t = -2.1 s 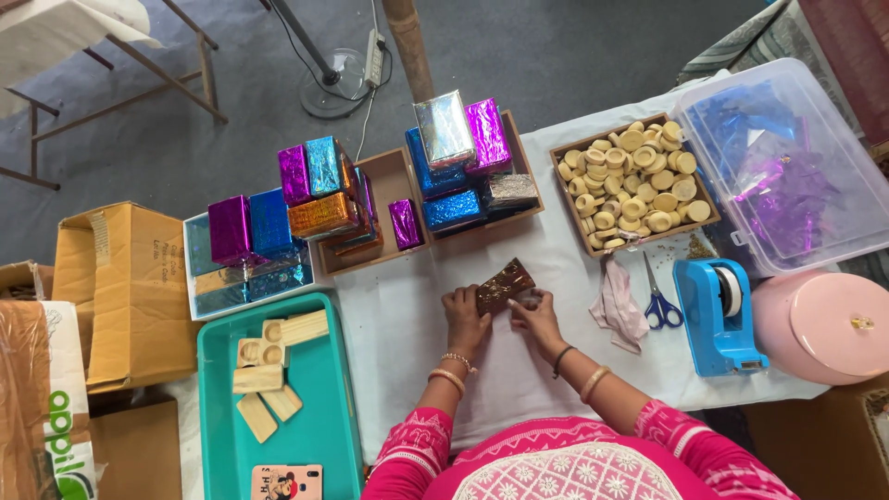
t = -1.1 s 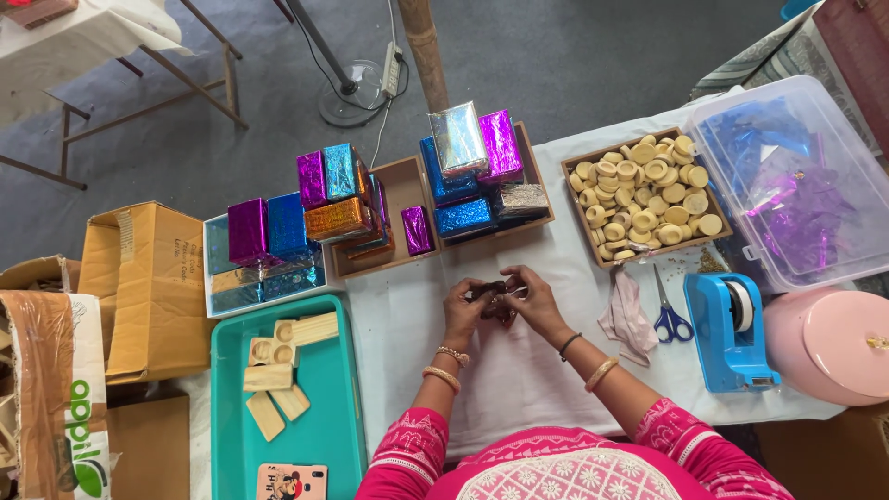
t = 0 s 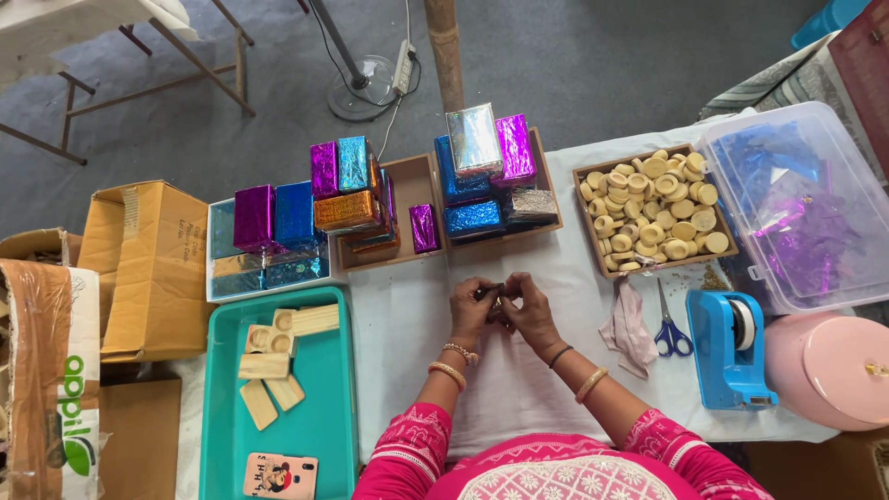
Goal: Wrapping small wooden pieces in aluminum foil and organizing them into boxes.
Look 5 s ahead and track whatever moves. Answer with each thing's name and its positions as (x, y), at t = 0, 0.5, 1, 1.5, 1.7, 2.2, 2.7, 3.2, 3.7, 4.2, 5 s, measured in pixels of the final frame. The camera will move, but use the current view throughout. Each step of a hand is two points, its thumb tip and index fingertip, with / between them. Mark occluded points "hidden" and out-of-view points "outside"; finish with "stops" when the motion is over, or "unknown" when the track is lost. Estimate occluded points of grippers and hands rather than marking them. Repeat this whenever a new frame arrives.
piece of clear tape: hidden hidden hidden hidden hidden hidden hidden hidden hidden (739, 339) (735, 366)
left hand: (496, 289)/(492, 285) (484, 289)/(481, 281) (486, 303)/(484, 296) (492, 320)/(494, 301) (490, 322)/(494, 301) (490, 317)/(493, 301) (486, 315)/(492, 298) (485, 311)/(496, 294) (478, 309)/(490, 290) stops
right hand: (503, 297)/(511, 279) (501, 299)/(496, 283) (499, 298)/(494, 279) (500, 292)/(491, 277) (496, 293)/(491, 288) (506, 310)/(494, 300) (506, 315)/(494, 305) (619, 350)/(616, 336) (754, 359)/(758, 353) (744, 349)/(744, 348) (738, 372)/(748, 371)

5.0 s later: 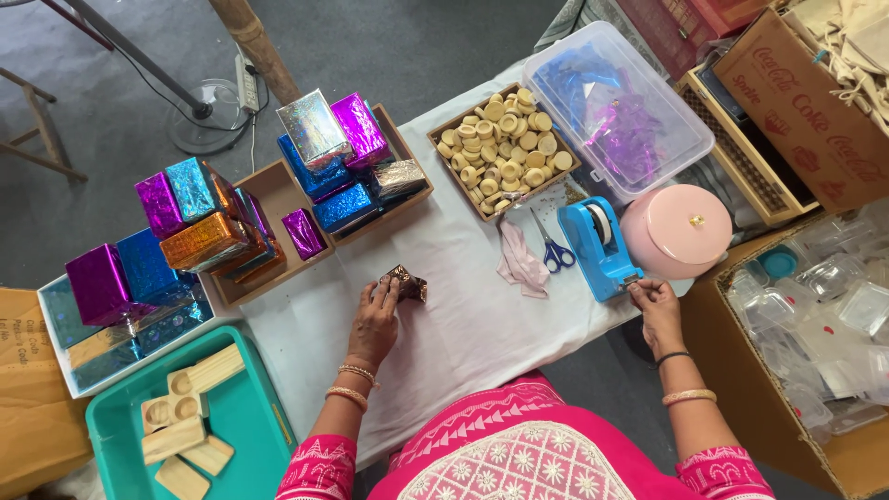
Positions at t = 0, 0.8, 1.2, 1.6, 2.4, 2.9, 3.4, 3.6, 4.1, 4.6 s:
piece of clear tape: (629, 281) (643, 300) (536, 292) (412, 283) hidden hidden hidden hidden hidden hidden
left hand: (385, 311)/(395, 279) (388, 315)/(398, 282) (399, 324)/(397, 286) (402, 324)/(396, 288) (401, 325)/(397, 296) (403, 326)/(397, 298) (405, 302)/(389, 270) (406, 287)/(388, 252) (403, 296)/(391, 281) (413, 297)/(405, 269)
right hand: (633, 286)/(640, 282) (644, 300)/(643, 298) (569, 329)/(570, 325) (416, 282)/(420, 280) (399, 289)/(406, 277) (405, 294)/(390, 278) (402, 289)/(392, 277) (418, 286)/(405, 260) (431, 284)/(430, 271) (422, 290)/(412, 270)

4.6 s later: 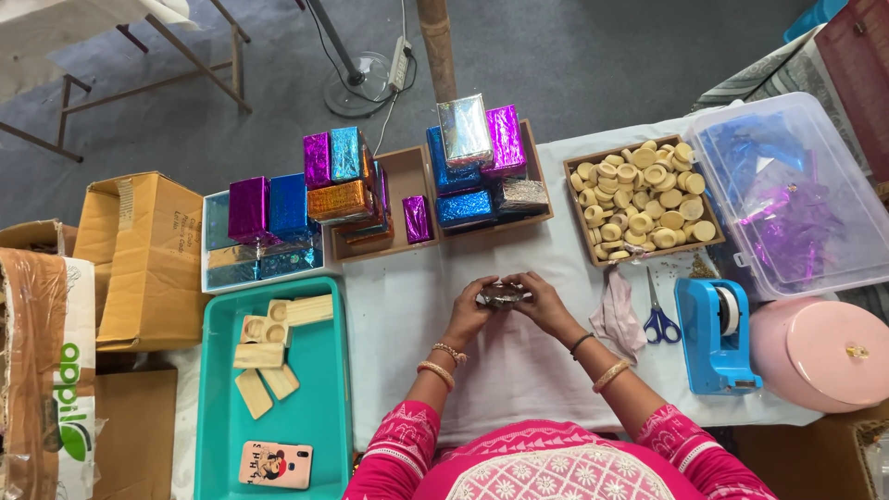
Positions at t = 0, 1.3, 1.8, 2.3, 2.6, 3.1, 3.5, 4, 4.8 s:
left hand: (496, 306)/(497, 277) (502, 293)/(498, 288) (498, 284)/(496, 282) (494, 299)/(485, 295) (498, 300)/(497, 295) (500, 314)/(499, 298) (496, 315)/(501, 299) (499, 317)/(502, 301) (488, 310)/(504, 295)
right hand: (509, 302)/(505, 281) (509, 299)/(515, 278) (505, 299)/(510, 281) (502, 300)/(509, 281) (505, 301)/(509, 282) (513, 297)/(510, 279) (501, 289)/(497, 285) (512, 308)/(499, 294) (550, 325)/(547, 312)

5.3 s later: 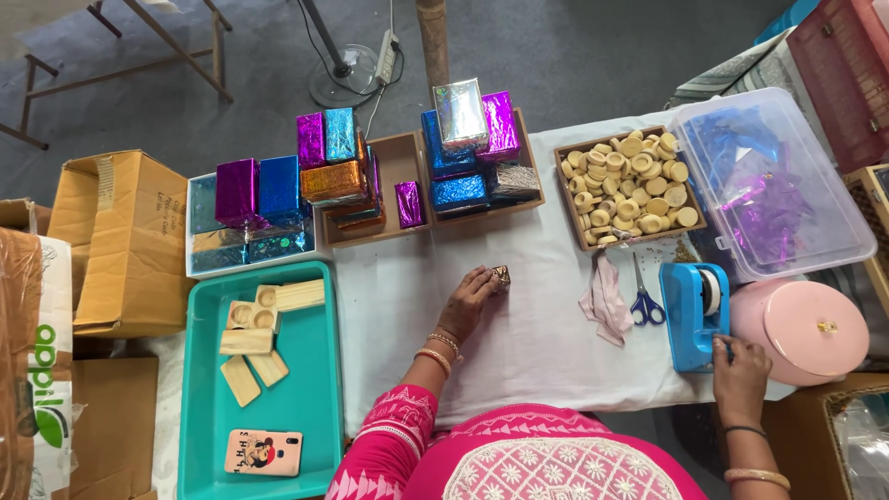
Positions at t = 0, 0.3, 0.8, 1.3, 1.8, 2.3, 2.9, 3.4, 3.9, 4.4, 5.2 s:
bronze foil-wrapped box: (499, 278) (500, 273) (494, 267) (495, 268) (493, 270) (490, 274) (489, 271) (492, 275) (490, 283) (485, 311) (395, 215)
piece of clear tape: hidden (722, 325) (707, 332) (695, 358) (597, 316) (496, 272) hidden hidden hidden hidden hidden
left hand: (481, 294)/(496, 276) (480, 289)/(495, 271) (473, 281)/(484, 264) (473, 279)/(484, 263) (474, 286)/(487, 264) (476, 290)/(485, 273) (481, 289)/(482, 275) (477, 288)/(482, 269) (481, 300)/(470, 270) (477, 326)/(468, 313) (392, 234)/(385, 220)
right hand: (713, 340)/(722, 338) (728, 336)/(733, 344) (713, 338)/(716, 333) (706, 362)/(707, 360) (648, 384)/(649, 382) (500, 275)/(503, 276) (484, 273)/(494, 261) (496, 280)/(490, 263) (497, 293)/(493, 271) (535, 305)/(533, 293) (541, 326)/(539, 313)

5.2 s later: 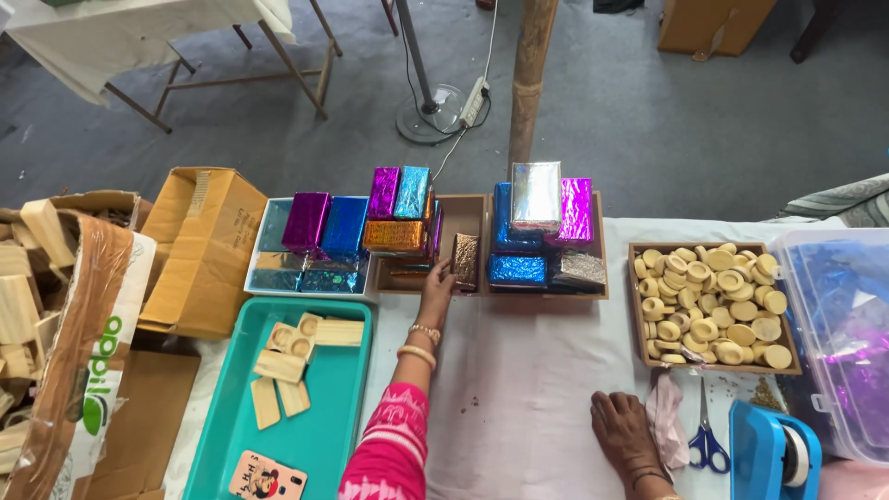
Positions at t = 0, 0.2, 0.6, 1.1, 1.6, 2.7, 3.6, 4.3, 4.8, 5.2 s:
wooden box with swivel lid: (293, 396) (293, 396) (293, 396) (293, 396) (293, 396) (312, 411) (402, 416) (495, 427) (494, 426) (496, 419)
pale pink cloth: (667, 419) (667, 419) (667, 419) (667, 419) (667, 419) (667, 419) (636, 427) (499, 402) (521, 402) (521, 403)
left hand: (456, 275)/(451, 258) (459, 269)/(455, 257) (471, 272)/(447, 259) (484, 354)/(456, 325) outside/(421, 476) (340, 417)/(300, 407) (395, 458)/(386, 421) (488, 445)/(490, 407) (483, 444)/(485, 402) (484, 442)/(483, 400)
right hand: (594, 412)/(594, 396) (592, 408)/(594, 393) (592, 403)/(595, 389) (597, 407)/(598, 395) (610, 398)/(613, 393) (614, 411)/(611, 405) (648, 407)/(653, 400) (526, 422)/(509, 404) (544, 435)/(533, 410) (518, 411)/(526, 398)

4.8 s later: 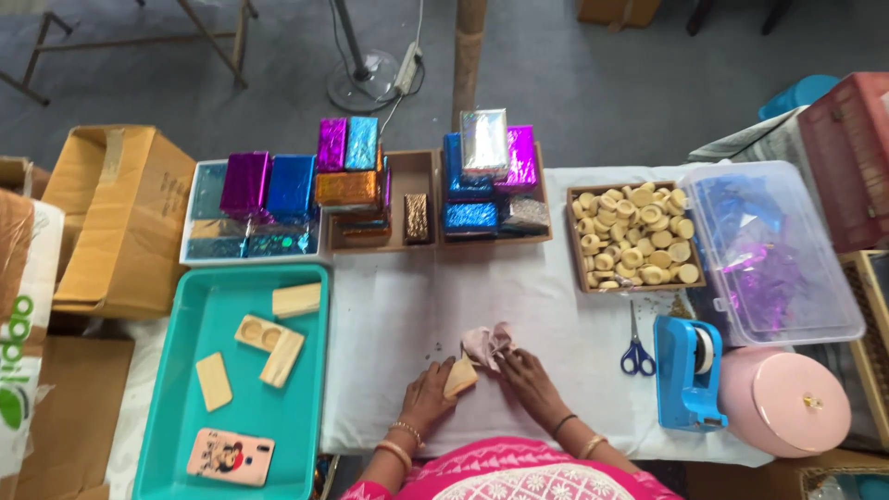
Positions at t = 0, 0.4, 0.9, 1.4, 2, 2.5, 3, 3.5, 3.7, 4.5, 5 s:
wooden box with swivel lid: (461, 374) (462, 368) (465, 364) (477, 309) (492, 315) (488, 308) (486, 316) (493, 313) (499, 310) (510, 317) (491, 306)
pale pink cloth: (486, 343) (486, 345) (475, 323) (477, 377) (570, 312) (570, 312) (594, 291) (621, 290) (632, 281) stops
small round wooden cap: hidden hidden hidden hidden hidden hidden hidden hidden hidden (631, 245) (511, 312)
left hand: (452, 395)/(450, 356) (452, 393)/(448, 354) (466, 386)/(454, 358) (476, 348)/(462, 322) (467, 347)/(465, 310) (497, 327)/(475, 302) (481, 339)/(469, 312) (490, 331)/(470, 312) (490, 329)/(479, 291) (511, 325)/(500, 291) (514, 325)/(510, 297)
right hand: (507, 376)/(496, 355) (482, 358)/(489, 345) (488, 335)/(490, 327) (480, 381)/(476, 374) (532, 311)/(532, 292) (495, 345)/(501, 326) (563, 330)/(569, 306) (631, 309)/(623, 296) (634, 299)/(629, 286) (619, 248)/(631, 237) (515, 308)/(515, 304)

